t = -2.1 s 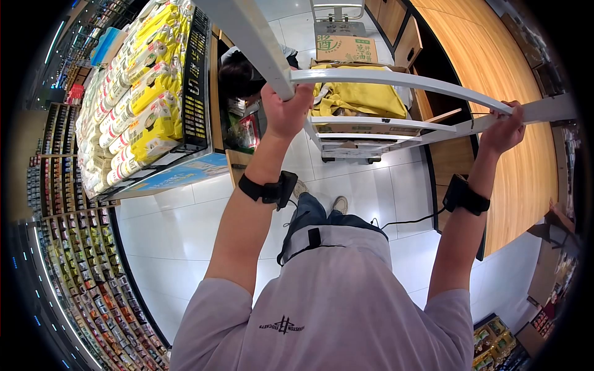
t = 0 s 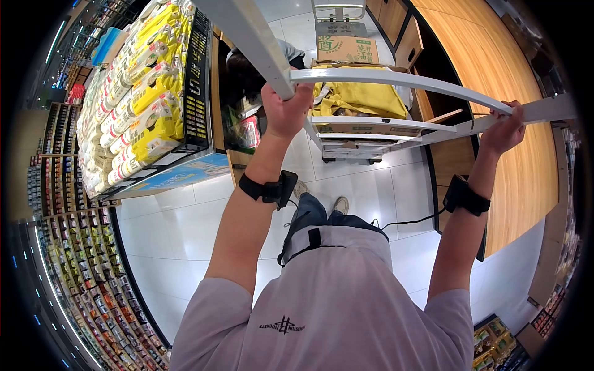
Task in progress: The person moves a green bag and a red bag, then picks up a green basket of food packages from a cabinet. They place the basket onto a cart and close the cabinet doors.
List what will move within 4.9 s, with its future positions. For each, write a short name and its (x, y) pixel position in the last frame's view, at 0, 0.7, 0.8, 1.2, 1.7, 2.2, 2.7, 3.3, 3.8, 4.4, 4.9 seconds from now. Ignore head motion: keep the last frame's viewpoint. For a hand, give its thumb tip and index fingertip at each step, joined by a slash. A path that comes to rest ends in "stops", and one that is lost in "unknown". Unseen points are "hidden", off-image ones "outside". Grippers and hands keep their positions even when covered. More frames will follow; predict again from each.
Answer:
left hand: (308, 76)/(302, 83) (308, 74)/(303, 83) (307, 75)/(303, 84) (308, 75)/(303, 82) (309, 75)/(303, 83) (309, 74)/(302, 81) (308, 73)/(303, 82) (314, 84)/(307, 87) (229, 219)/(222, 212) (226, 254)/(223, 251) (237, 243)/(229, 238)

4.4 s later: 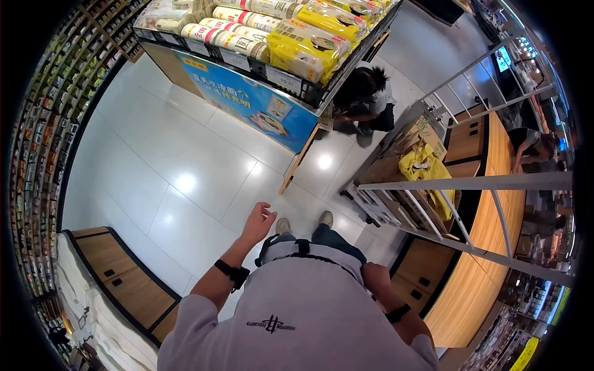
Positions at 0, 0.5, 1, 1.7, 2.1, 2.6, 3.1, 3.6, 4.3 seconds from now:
black smartphone: hidden (388, 289) (385, 275) (396, 238) (386, 236) (385, 237) (391, 242) (397, 259) (377, 285)
left hand: (275, 211)/(268, 204) (295, 210)/(285, 199) (299, 210)/(289, 199) (297, 216)/(288, 206) (298, 214)/(289, 205) (302, 216)/(293, 205) (304, 214)/(296, 204) (303, 214)/(296, 204) (299, 217)/(295, 209)
right hand: (365, 269)/(366, 270) (388, 290)/(390, 282) (381, 269)/(383, 270) (409, 243)/(394, 231) (390, 251)/(386, 234) (390, 237)/(382, 239) (403, 236)/(387, 241) (403, 258)/(392, 255) (372, 292)/(372, 274)

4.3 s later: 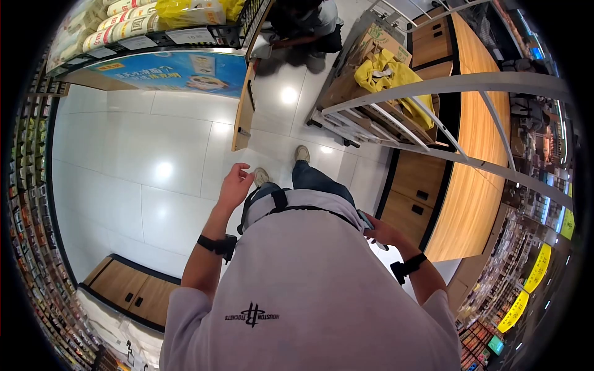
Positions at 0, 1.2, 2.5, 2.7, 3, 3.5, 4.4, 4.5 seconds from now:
black smartphone: (366, 221) hidden (332, 238) (333, 233) (338, 228) hidden hidden hidden
left hand: (252, 172)/(247, 165) (260, 176)/(258, 168) (249, 180)/(246, 174) (257, 183)/(253, 177) (341, 225)/(344, 220) (347, 231)/(345, 226) (369, 162)/(370, 146) (396, 138)/(394, 111)
right hand: (362, 230)/(358, 209) (346, 241)/(340, 219) (324, 204)/(331, 218) (318, 203)/(324, 216) (322, 198)/(328, 206) (331, 195)/(333, 202) (434, 185)/(438, 180) (471, 194)/(472, 190)

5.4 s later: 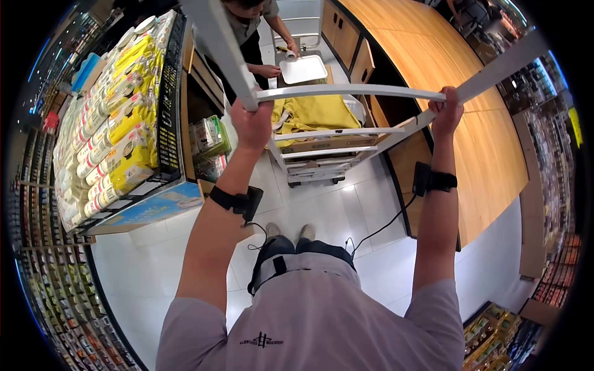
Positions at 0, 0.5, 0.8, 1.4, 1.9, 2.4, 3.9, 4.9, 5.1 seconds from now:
left hand: (267, 93)/(265, 97) (267, 93)/(263, 97) (265, 91)/(263, 99) (266, 94)/(264, 95) (266, 94)/(263, 95) (264, 93)/(262, 95) (265, 92)/(263, 93) (271, 120)/(261, 111) (238, 161)/(229, 148)
right hand: (450, 87)/(444, 95) (452, 87)/(443, 93) (452, 86)/(443, 93) (452, 88)/(443, 94) (452, 89)/(443, 93) (453, 88)/(443, 93) (451, 88)/(442, 92) (456, 88)/(447, 93) (463, 92)/(453, 93)

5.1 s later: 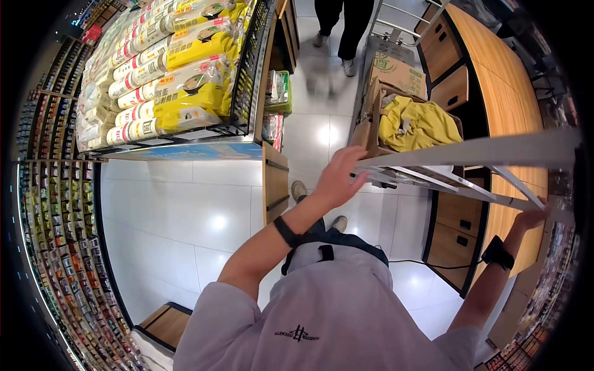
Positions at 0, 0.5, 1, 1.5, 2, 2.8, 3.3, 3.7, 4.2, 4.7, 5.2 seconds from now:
left hand: (365, 169)/(363, 150) (274, 191)/(270, 187) (293, 156)/(290, 155) (302, 108)/(298, 108) (298, 91)/(291, 86) (296, 93)/(291, 95) (291, 89)/(292, 92) (285, 106)/(285, 110) (270, 201)/(271, 206) (323, 255)/(325, 259) (267, 119)/(267, 120)
right hand: (549, 204)/(541, 197) (543, 214)/(538, 208) (525, 211)/(527, 218) (473, 207)/(477, 214) (456, 193)/(459, 200) (390, 225)/(389, 233) (322, 58)/(320, 59) (327, 69)/(324, 73) (320, 76)/(317, 80) (315, 75)/(313, 81) (317, 53)/(315, 56)

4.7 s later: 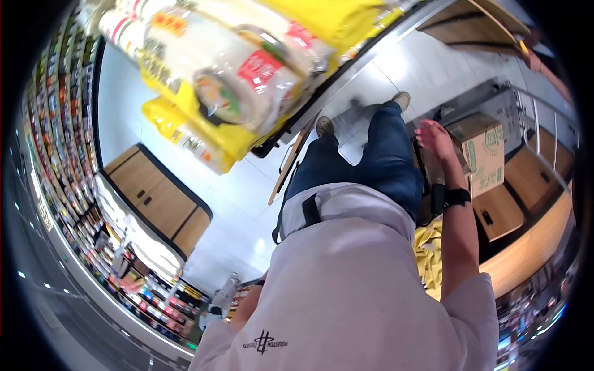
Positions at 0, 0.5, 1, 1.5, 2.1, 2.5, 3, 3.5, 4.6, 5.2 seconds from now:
green basket of food packages: (379, 28) (379, 28) (379, 28) (379, 28) (365, 24) (361, 22) (376, 29) (432, 49) (537, 150) (522, 130)
left hand: (281, 264)/(281, 262) (321, 159)/(323, 147) (438, 77)/(436, 76) (359, 21)/(353, 27) (323, 0)/(315, 0) outside (335, 1)/outside (395, 7)/(391, 7) (533, 97)/(530, 94) (520, 95)/(519, 90)
right hand: (429, 120)/(421, 119) (462, 99)/(455, 96) (473, 117)/(466, 118) (442, 76)/(439, 80) (392, 44)/(395, 47) (393, 41)/(398, 42) (414, 45)/(411, 50) (467, 76)/(463, 81) (546, 192)/(543, 193) (527, 162)/(525, 162)

